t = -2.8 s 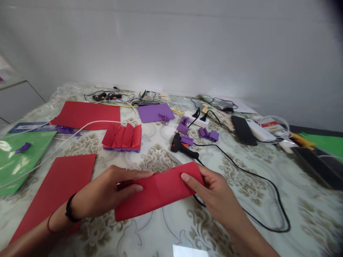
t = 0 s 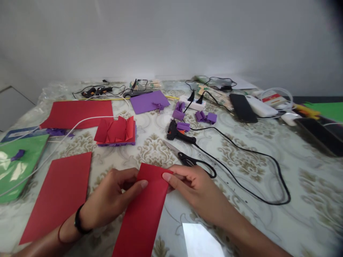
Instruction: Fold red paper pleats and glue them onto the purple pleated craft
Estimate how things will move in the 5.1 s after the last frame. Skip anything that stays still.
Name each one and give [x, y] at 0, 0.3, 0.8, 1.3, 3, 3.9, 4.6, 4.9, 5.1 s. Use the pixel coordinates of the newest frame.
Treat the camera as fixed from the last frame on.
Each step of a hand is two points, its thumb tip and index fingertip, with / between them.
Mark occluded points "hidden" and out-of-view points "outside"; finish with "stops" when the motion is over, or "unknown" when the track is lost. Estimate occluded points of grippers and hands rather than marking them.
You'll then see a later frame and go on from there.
folded red paper sheet: [142, 216] [146, 215] [148, 215] [155, 220] [153, 202] [150, 184] [143, 169] [137, 164] [137, 163]
left hand: [148, 179]/[138, 193] [147, 178]/[135, 194] [146, 177]/[139, 191] [146, 176]/[148, 175] [136, 156]/[140, 151] [138, 159]/[133, 153] [129, 153]/[121, 147] [123, 148]/[115, 145] [123, 148]/[116, 146]
right hand: [161, 171]/[170, 189] [160, 170]/[175, 187] [159, 174]/[174, 191] [157, 174]/[171, 191] [148, 178]/[160, 193] [152, 177]/[164, 189] [157, 173]/[164, 186] [157, 176]/[165, 187] [160, 176]/[170, 187]

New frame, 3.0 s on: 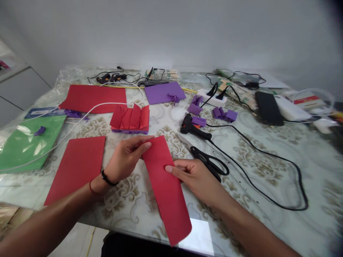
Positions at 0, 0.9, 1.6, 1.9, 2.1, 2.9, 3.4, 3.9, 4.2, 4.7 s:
folded red paper sheet: [166, 187] [163, 170] [157, 156] [152, 150] [152, 150] [168, 169] [163, 178] [164, 177] [164, 178] [161, 177]
left hand: [152, 142]/[155, 138] [154, 145]/[147, 140] [145, 139]/[136, 133] [140, 133]/[130, 130] [140, 133]/[131, 131] [154, 149]/[149, 142] [147, 158]/[157, 146] [157, 175]/[169, 169] [156, 181]/[173, 171] [155, 181]/[168, 161]
right hand: [163, 165]/[172, 180] [166, 164]/[176, 177] [171, 162]/[175, 175] [171, 164]/[177, 175] [174, 164]/[182, 176] [173, 159]/[182, 175] [169, 171]/[172, 177] [174, 196]/[164, 190] [178, 202]/[166, 189] [160, 185]/[160, 169]

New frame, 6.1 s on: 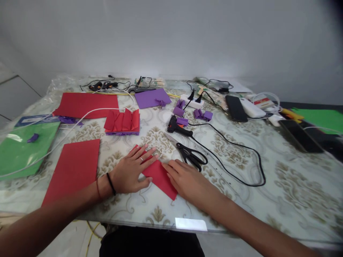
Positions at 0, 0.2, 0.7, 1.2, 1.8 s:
left hand: [149, 178]/[159, 157] [150, 178]/[155, 160] [151, 181]/[155, 164] stops
right hand: [170, 174]/[162, 168] [170, 173]/[161, 167] [166, 169]/[155, 160] [155, 158]/[144, 151] [150, 155]/[139, 149]

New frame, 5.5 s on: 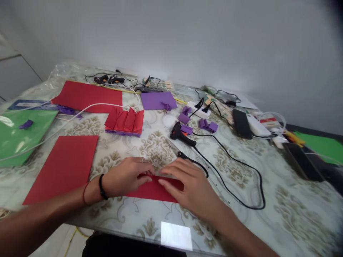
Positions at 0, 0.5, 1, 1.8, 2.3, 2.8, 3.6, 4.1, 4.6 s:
folded red paper sheet: [148, 186] [153, 189] [152, 192] [150, 185] [149, 188] [170, 169] [152, 159] [150, 155] [152, 169]
left hand: [150, 177]/[154, 178] [150, 175]/[151, 178] [150, 178]/[151, 186] [145, 172]/[147, 178] [139, 175]/[143, 179] [128, 147]/[127, 147] [137, 143]/[136, 137] [137, 140]/[133, 142] [141, 171]/[150, 154]
right hand: [163, 178]/[162, 176] [160, 179]/[158, 181] [162, 185]/[161, 188] [167, 175]/[164, 177] [164, 180]/[162, 185] [181, 164]/[182, 170] [171, 181]/[165, 153] [176, 164]/[167, 162] [171, 166]/[171, 167]

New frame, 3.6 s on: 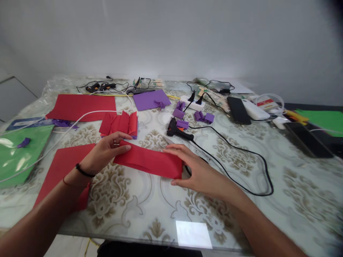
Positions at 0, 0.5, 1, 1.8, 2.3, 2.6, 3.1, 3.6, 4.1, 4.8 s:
folded red paper sheet: [148, 160] [147, 157] [150, 170] [151, 176] [148, 187] [148, 188] [147, 191] stops
left hand: [132, 146]/[131, 140] [131, 143]/[129, 146] [139, 174]/[147, 155] [131, 168]/[148, 157] [138, 183]/[149, 182] [138, 181]/[149, 177] [139, 182]/[147, 180] [135, 187]/[149, 184] [135, 196]/[145, 186] [138, 200]/[148, 183]
right hand: [171, 180]/[161, 152] [173, 162]/[164, 161] [168, 165]/[169, 166] [165, 172]/[165, 173] [164, 173]/[163, 167] [165, 173]/[160, 168] [172, 182]/[160, 180] [167, 192]/[158, 185] [171, 194]/[158, 189] [175, 195]/[160, 192]

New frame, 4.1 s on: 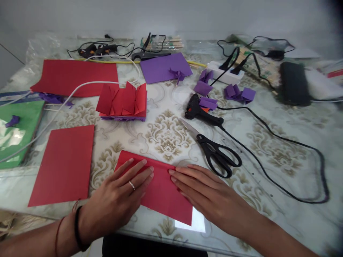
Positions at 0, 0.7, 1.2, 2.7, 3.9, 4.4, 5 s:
left hand: [142, 190]/[154, 179] [146, 195]/[158, 176] [148, 194]/[159, 177] [147, 196]/[157, 171] [142, 182]/[155, 172] [141, 183]/[154, 171] [143, 184]/[154, 172]
right hand: [187, 192]/[170, 183] [192, 193]/[173, 186] [202, 199]/[181, 190] [183, 188]/[167, 176] [185, 186]/[168, 177] [168, 183]/[159, 176] [211, 188]/[186, 177]

